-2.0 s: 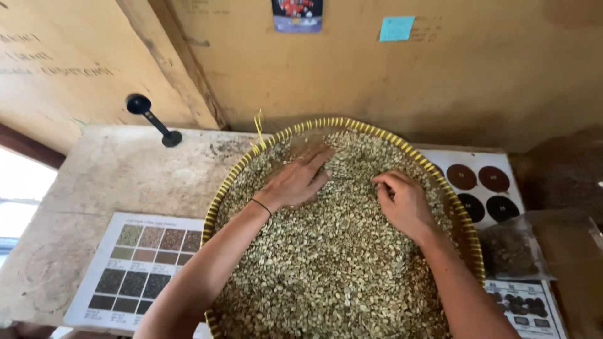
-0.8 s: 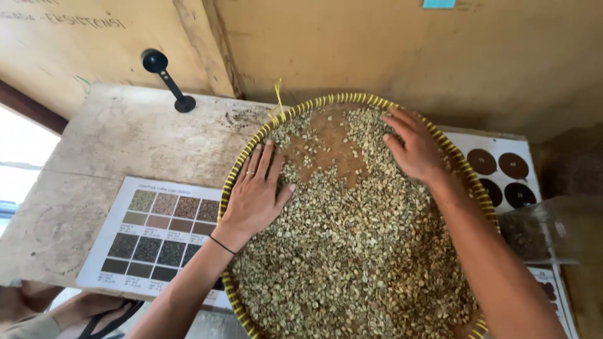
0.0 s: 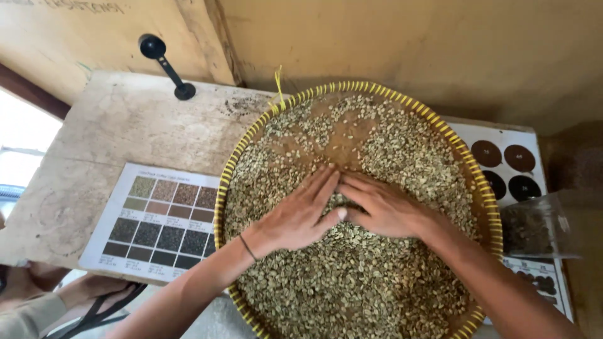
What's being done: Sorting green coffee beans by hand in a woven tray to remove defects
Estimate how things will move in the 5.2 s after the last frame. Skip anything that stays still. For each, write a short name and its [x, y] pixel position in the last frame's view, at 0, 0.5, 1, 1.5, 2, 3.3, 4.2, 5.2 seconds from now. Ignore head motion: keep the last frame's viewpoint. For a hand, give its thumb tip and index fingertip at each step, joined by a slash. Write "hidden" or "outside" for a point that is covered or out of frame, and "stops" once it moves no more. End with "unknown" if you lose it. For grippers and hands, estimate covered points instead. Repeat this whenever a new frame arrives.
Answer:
left hand: [350, 211]/[340, 173] [358, 272]/[347, 217] [330, 245]/[336, 220] [329, 251]/[335, 234] [344, 210]/[351, 203] [343, 208]/[342, 208] [341, 204]/[343, 204] [339, 187]/[343, 181]
right hand: [335, 212]/[324, 185] [348, 259]/[338, 228] [388, 241]/[372, 226] [415, 225]/[399, 206] [371, 205]/[359, 200] [359, 200]/[361, 194] [367, 204]/[361, 200] [377, 173]/[374, 180]

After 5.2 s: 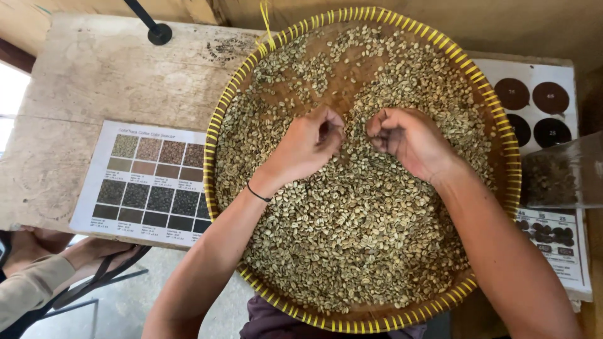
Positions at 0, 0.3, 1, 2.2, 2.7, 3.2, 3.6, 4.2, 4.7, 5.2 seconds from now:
left hand: [336, 139]/[340, 132] [326, 130]/[338, 134] [339, 161]/[341, 157] [323, 128]/[336, 136] [335, 158]/[340, 157] [336, 165]/[338, 161] [333, 164]/[335, 158] [337, 161]/[339, 160] [311, 102]/[319, 119] [318, 132]/[325, 132]
right hand: [380, 121]/[375, 129] [356, 145]/[351, 148] [380, 124]/[371, 128] [368, 152]/[364, 146] [390, 133]/[378, 133] [374, 155]/[366, 159] [373, 152]/[365, 150] [361, 155]/[354, 155] [361, 154]/[350, 152] [376, 133]/[361, 133]

